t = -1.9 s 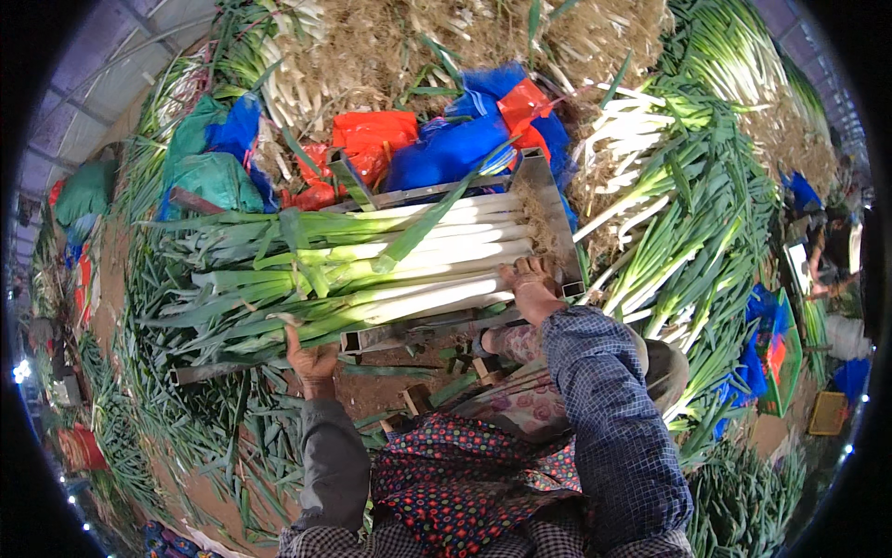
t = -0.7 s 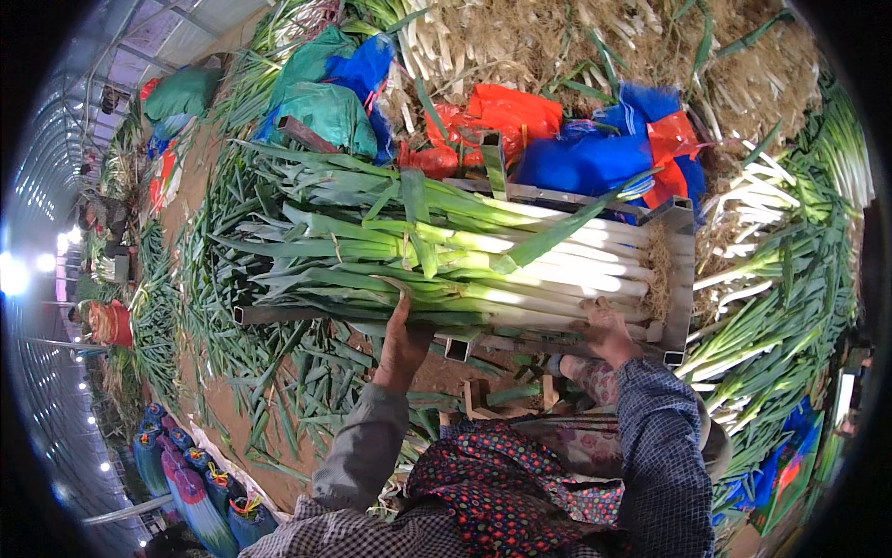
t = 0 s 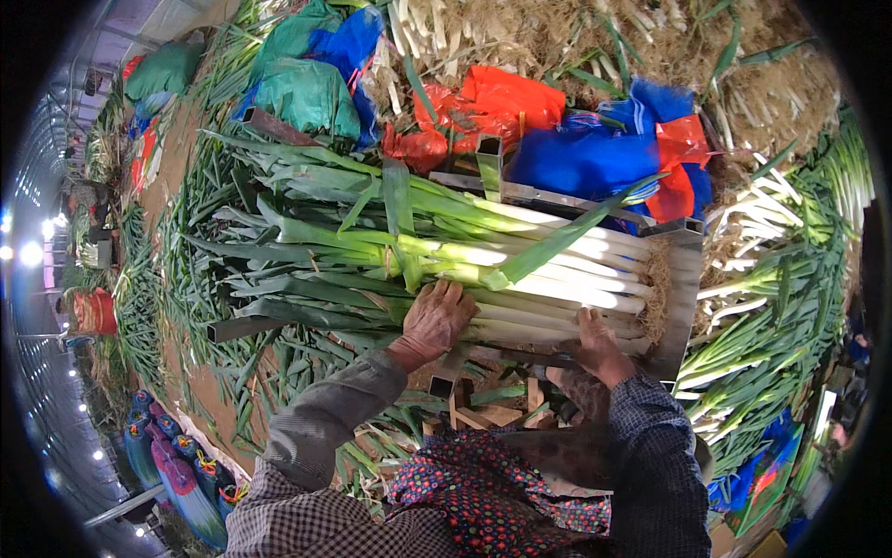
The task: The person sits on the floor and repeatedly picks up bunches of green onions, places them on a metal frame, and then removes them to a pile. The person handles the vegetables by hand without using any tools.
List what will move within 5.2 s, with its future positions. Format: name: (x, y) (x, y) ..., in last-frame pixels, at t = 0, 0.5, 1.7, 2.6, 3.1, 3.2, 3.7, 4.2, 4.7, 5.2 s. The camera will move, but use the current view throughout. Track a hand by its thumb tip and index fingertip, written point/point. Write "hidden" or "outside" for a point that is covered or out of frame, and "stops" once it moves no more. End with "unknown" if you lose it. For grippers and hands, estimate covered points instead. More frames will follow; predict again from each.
left hand: (468, 313)/(463, 303) (438, 315)/(444, 299) (136, 252)/(124, 231) (389, 272)/(366, 243) (214, 246)/(199, 245) (214, 223)/(202, 213) (554, 251)/(536, 229) (238, 233)/(250, 232) (508, 330)/(532, 300) (504, 322)/(520, 293)
right hand: (563, 340)/(581, 308) (573, 337)/(578, 304) (563, 332)/(576, 293) (560, 336)/(573, 304) (562, 338)/(571, 303) (561, 336)/(568, 300) (551, 336)/(568, 298) (548, 317)/(552, 281) (543, 322)/(551, 289) (594, 310)/(609, 289)

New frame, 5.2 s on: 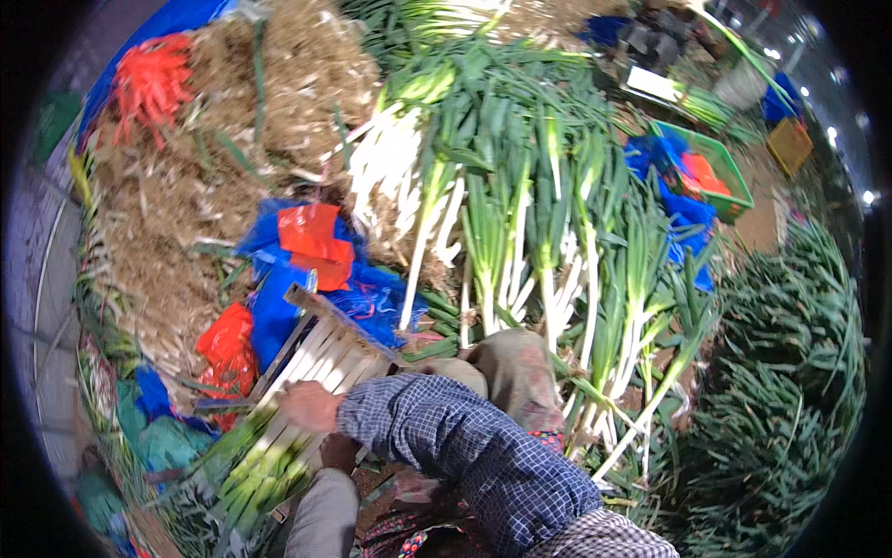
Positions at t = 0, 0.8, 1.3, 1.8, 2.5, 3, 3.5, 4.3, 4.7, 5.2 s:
pair of thick green onions: (519, 230) (544, 279) (621, 243) (427, 203) (466, 180) (527, 243) (539, 271) (555, 315) (303, 318) (219, 449)
left hand: (355, 442)/(339, 421) (329, 444)/(316, 432) (335, 445)/(324, 437) (340, 458)/(331, 451) (335, 454)/(330, 451) (481, 296)/(472, 293) (526, 320)/(531, 320) (524, 267)/(528, 266) (219, 316)/(240, 263) (198, 480)/(194, 464)
right hand: (311, 401)/(301, 384) (532, 385)/(548, 377) (620, 371)/(606, 345) (414, 299)/(418, 295) (487, 286)/(484, 273) (574, 351)/(559, 332) (602, 379)/(605, 345) (611, 470)/(626, 419) (557, 380)/(549, 346) (302, 359)/(283, 354)

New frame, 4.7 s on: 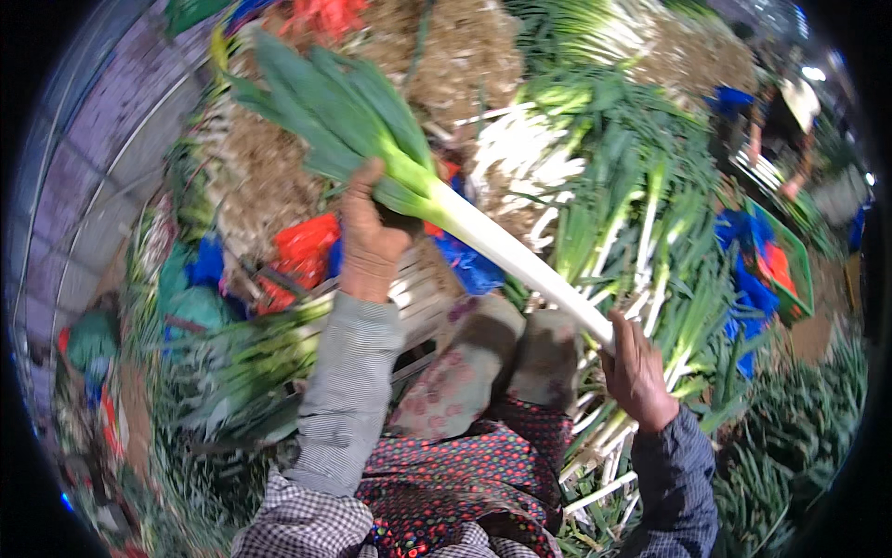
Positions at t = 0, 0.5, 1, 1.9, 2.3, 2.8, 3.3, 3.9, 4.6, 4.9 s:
pair of thick green onions: (435, 199) (263, 316) (297, 302) (314, 307) (314, 307) (323, 293) (332, 286) stops
single long green onion: (560, 285) (560, 285) (560, 285) (560, 285) (560, 285) (560, 285) (560, 285) (547, 290) (593, 296) (581, 290)
left hand: (370, 167)/(397, 144) (223, 338)/(226, 325) (292, 326)/(273, 312) (315, 329)/(309, 317) (313, 328)/(300, 310) (346, 288)/(335, 292) (326, 284)/(320, 287) (346, 279)/(343, 272) (566, 261)/(560, 263) (592, 348)/(587, 361)
right hand: (605, 352)/(610, 315) (383, 271)/(368, 259) (401, 264)/(394, 256) (412, 268)/(403, 263) (393, 276)/(391, 270) (385, 259)/(381, 252) (568, 337)/(571, 339) (520, 357)/(526, 358) (581, 378)/(579, 373) (590, 402)/(590, 394)

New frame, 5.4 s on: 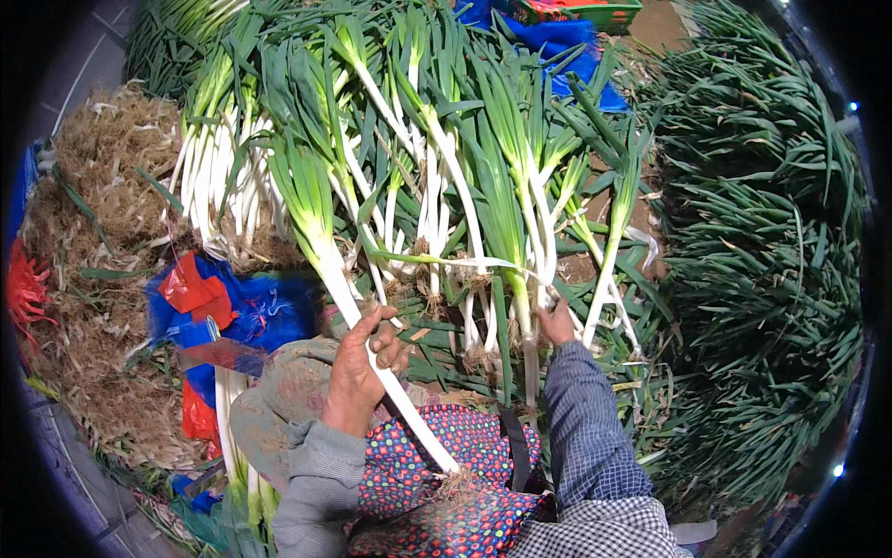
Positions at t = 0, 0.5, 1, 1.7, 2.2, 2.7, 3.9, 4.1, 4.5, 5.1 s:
single long green onion: (332, 272) (334, 263) (342, 265) (349, 271) (475, 266) (432, 288) (497, 360) (449, 376) (206, 479) (251, 497)
bunch of several green onions: (530, 202) (529, 189) (533, 214) (530, 265) (543, 276) (563, 250) (543, 322) (525, 304) (169, 398) (233, 490)
left hand: (373, 306)/(389, 312) (378, 306)/(393, 309) (386, 300)/(401, 305) (397, 302)/(408, 307) (516, 323)/(515, 311) (485, 326)/(483, 328) (499, 308)/(536, 296) (403, 299)/(447, 264) (186, 544)/(151, 505) (249, 518)/(248, 490)
right hand: (536, 306)/(555, 297) (557, 277)/(563, 262) (533, 309)/(553, 286) (526, 380)/(544, 356) (556, 406)/(563, 370) (586, 367)/(597, 335) (565, 495)/(594, 423) (575, 514)/(597, 439) (324, 429)/(227, 402) (237, 390)/(224, 404)

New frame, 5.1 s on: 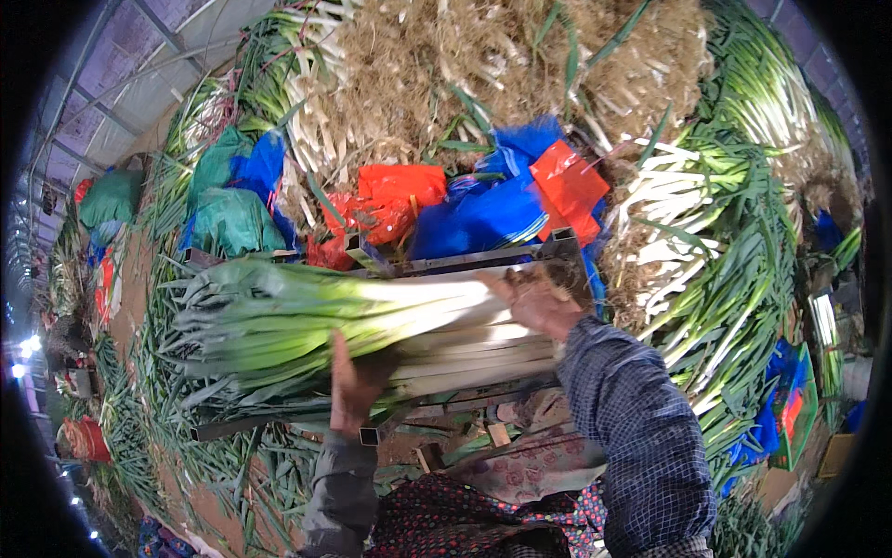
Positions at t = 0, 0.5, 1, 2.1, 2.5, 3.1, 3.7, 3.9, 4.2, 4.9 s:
single long green onion: (369, 328) (399, 317) (404, 319) (395, 322) (383, 341) (400, 350) (403, 331) (404, 327) stops
bunch of several green onions: (369, 300) (400, 291) (403, 290) (389, 294) (378, 291) (384, 292) (394, 286) stops
left hand: (335, 333)/(374, 319) (438, 319)/(422, 270) (442, 329)/(420, 276) (416, 310)/(407, 275) (388, 303)/(373, 287) (390, 313)/(371, 293) (394, 337)/(412, 310) (395, 353)/(410, 306) (396, 355)/(412, 304) (388, 341)/(403, 297)
right hand: (515, 294)/(486, 272) (527, 296)/(497, 272) (547, 300)/(535, 276) (504, 309)/(508, 277) (509, 304)/(512, 275) (508, 307)/(516, 279) (506, 303)/(516, 280) (507, 306)/(515, 279) (530, 294)/(530, 272) (533, 281)/(524, 266)

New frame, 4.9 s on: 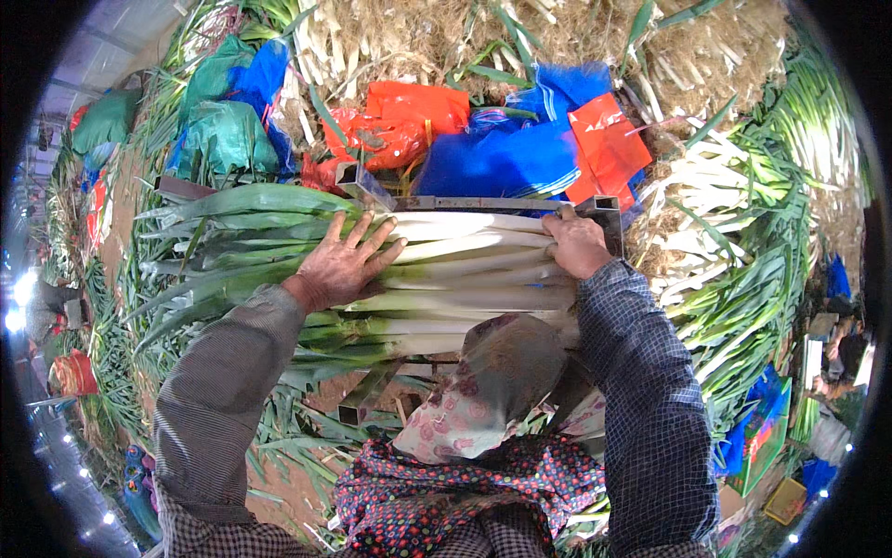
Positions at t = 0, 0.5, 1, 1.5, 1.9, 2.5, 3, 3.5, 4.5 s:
bunch of several green onions: (390, 233) (394, 232) (403, 233) (408, 239) (408, 237) (401, 235) (401, 234) (402, 226) (402, 226)
left hand: (379, 290)/(402, 242) (379, 285)/(398, 243) (414, 269)/(418, 226) (421, 285)/(422, 233) (412, 264)/(426, 233) (413, 272)/(420, 248) (413, 283)/(406, 242) (442, 279)/(450, 223) (426, 257)/(445, 211)
right hand: (554, 245)/(547, 225) (489, 254)/(499, 230) (498, 247)/(509, 225) (537, 261)/(546, 242) (507, 258)/(507, 238) (484, 258)/(479, 228) (467, 254)/(464, 232) (468, 249)/(469, 223) (644, 363)/(644, 369)

